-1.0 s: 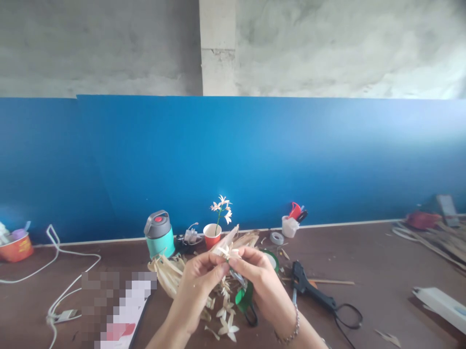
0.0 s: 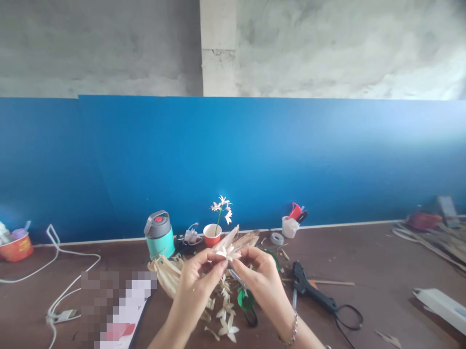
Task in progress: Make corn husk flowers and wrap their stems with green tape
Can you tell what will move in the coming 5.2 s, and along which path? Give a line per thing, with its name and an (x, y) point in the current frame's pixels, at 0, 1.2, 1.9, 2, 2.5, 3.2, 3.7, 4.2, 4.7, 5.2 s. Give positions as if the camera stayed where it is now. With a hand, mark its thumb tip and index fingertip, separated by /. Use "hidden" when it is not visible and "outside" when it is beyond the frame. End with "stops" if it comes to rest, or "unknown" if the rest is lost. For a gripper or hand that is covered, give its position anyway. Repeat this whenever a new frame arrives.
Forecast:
green tape strip: (245, 297) (245, 295) (244, 293) (244, 293) (244, 296) (240, 283) (240, 291) (242, 295) (238, 299) (237, 299)
left hand: (228, 261)/(227, 264) (224, 256)/(224, 268) (221, 254)/(224, 261) (221, 253)/(223, 261) (222, 251)/(223, 257) (224, 256)/(233, 254) (229, 262)/(237, 264) unknown
right hand: (230, 259)/(233, 265) (227, 258)/(229, 263) (229, 255)/(229, 261) (229, 255)/(230, 261) (229, 249)/(228, 261) (228, 258)/(224, 254) (231, 264)/(235, 259) (236, 262)/(235, 267) (238, 267)/(233, 270) (238, 267)/(232, 267)

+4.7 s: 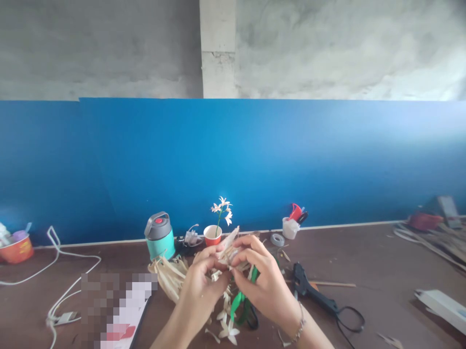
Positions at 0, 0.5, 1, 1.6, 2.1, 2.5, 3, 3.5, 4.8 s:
white corn husk flower: (228, 266) (227, 266) (223, 256) (222, 256) (221, 260) (221, 257) (224, 260) (224, 260) (229, 253)
green tape strip: (238, 301) (238, 300) (244, 294) (248, 298) (245, 294) (249, 297) (249, 298) (252, 296) (248, 295)
left hand: (229, 270)/(231, 274) (226, 268)/(228, 272) (229, 263)/(230, 272) (228, 262)/(228, 272) (227, 265)/(220, 274) (228, 264)/(229, 272) (229, 267)/(229, 274) (232, 269)/(229, 273) (233, 265)/(230, 263)
right hand: (238, 268)/(233, 271) (238, 269)/(232, 269) (232, 261)/(231, 267) (228, 259)/(231, 267) (231, 266)/(229, 274) (227, 264)/(230, 271) (225, 271)/(228, 278) (229, 269)/(237, 274) (232, 256)/(234, 268)

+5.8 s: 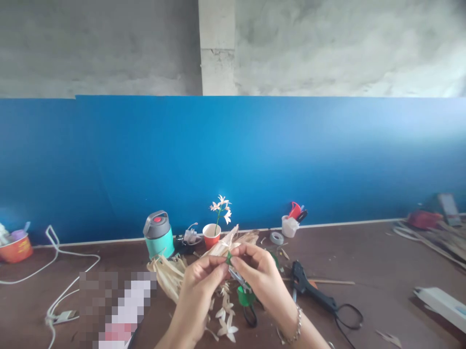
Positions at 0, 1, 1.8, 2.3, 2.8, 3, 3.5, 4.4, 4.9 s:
white corn husk flower: (228, 248) (235, 249) (238, 250) (238, 253) (234, 249) (227, 257) (227, 261) (222, 259) (222, 256)
left hand: (230, 263)/(230, 261) (227, 265)/(225, 257) (228, 267)/(228, 263) (229, 273)/(232, 271) (232, 261)/(230, 259) (235, 264)/(227, 266) (233, 269)/(225, 268) (230, 260)/(227, 269) (227, 259)/(229, 262)
right hand: (231, 257)/(232, 261) (229, 262)/(233, 262) (231, 260)/(233, 263) (234, 262)/(235, 266) (230, 259)/(233, 266) (234, 268)/(231, 274) (234, 272)/(230, 281) (233, 268)/(227, 272) (229, 268)/(229, 272)

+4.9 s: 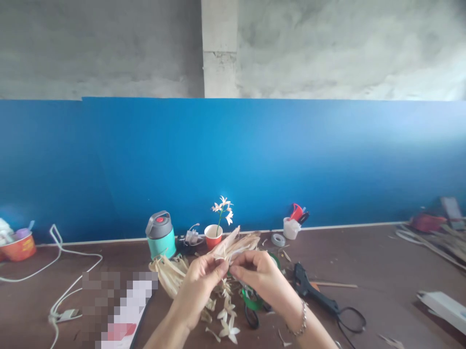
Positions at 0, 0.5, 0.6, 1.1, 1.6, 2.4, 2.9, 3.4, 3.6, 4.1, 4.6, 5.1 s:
white corn husk flower: (224, 257) (225, 253) (225, 253) (226, 253) (224, 257) (224, 264) (221, 259) (222, 263) (221, 263) (221, 267) (223, 267) (226, 259)
green tape strip: (250, 297) (249, 294) (249, 294) (249, 293) (245, 293) (248, 294) (251, 299) (243, 301) (244, 301) (242, 280) (246, 300) (248, 295)
left hand: (229, 260)/(231, 262) (228, 257)/(227, 266) (227, 257)/(227, 263) (227, 257)/(229, 265) (233, 258)/(229, 265) (235, 267)/(230, 274) (229, 262)/(232, 261) (234, 266)/(233, 271) (232, 267)/(233, 266) (232, 271)/(231, 273) (232, 273)/(228, 277) (232, 266)/(227, 268)
right hand: (231, 268)/(231, 272) (229, 267)/(229, 278) (227, 267)/(231, 278) (227, 267)/(235, 279) (227, 268)/(229, 280) (232, 272)/(237, 282) (230, 271)/(228, 272) (235, 272)/(234, 280) (234, 272)/(232, 279) (235, 279)/(234, 282) (226, 279)/(226, 286) (229, 272)/(229, 277)

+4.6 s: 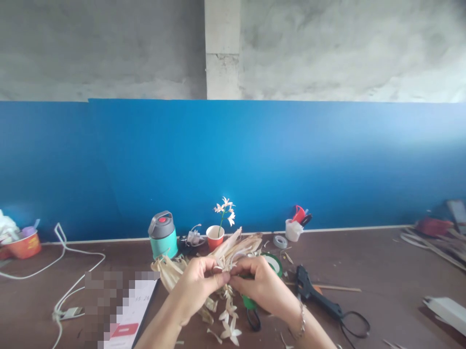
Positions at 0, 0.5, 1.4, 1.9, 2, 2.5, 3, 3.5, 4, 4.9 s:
white corn husk flower: (225, 268) (228, 260) (229, 257) (224, 254) (224, 254) (232, 262) (235, 264) (232, 261) (231, 258) (236, 261)
left hand: (234, 274)/(230, 278) (234, 267)/(229, 269) (234, 261)/(229, 271) (230, 258)/(229, 264) (231, 259)/(230, 264) (238, 269)/(234, 274) (245, 273)/(245, 277) (232, 267)/(235, 262) (226, 266)/(228, 270) (229, 267)/(232, 274)
right hand: (228, 280)/(227, 287) (231, 273)/(231, 279) (237, 264)/(240, 286) (238, 266)/(250, 286) (238, 266)/(248, 287) (232, 271)/(234, 269) (233, 272)/(237, 271) (226, 266)/(234, 267) (227, 263)/(237, 267) (228, 268)/(240, 270)

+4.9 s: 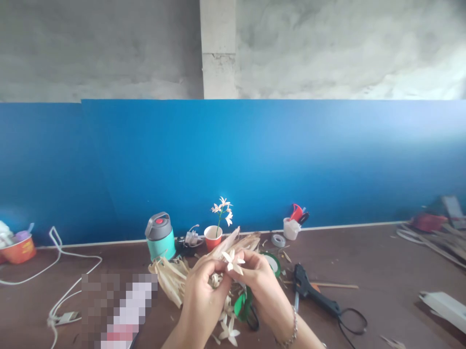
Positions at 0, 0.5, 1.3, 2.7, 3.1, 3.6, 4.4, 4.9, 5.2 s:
white corn husk flower: (233, 262) (233, 263) (226, 255) (229, 257) (230, 257) (238, 264) (229, 258) (228, 255) (234, 264)
green tape strip: (241, 303) (239, 304) (249, 295) (241, 298) (245, 287) (247, 292) (236, 297) (244, 291) (244, 299)
left hand: (227, 268)/(229, 274) (228, 270)/(233, 270) (229, 264)/(228, 262) (231, 269)/(232, 280) (234, 274)/(230, 285) (237, 283)/(233, 285) (231, 267)/(229, 273) (237, 270)/(232, 279) (240, 278)/(238, 283)
right hand: (225, 269)/(238, 271) (223, 268)/(236, 268) (229, 259)/(234, 264) (227, 265)/(229, 265) (234, 263)/(228, 267) (235, 277)/(229, 276) (225, 263)/(229, 271) (233, 265)/(232, 269) (232, 274)/(234, 271)

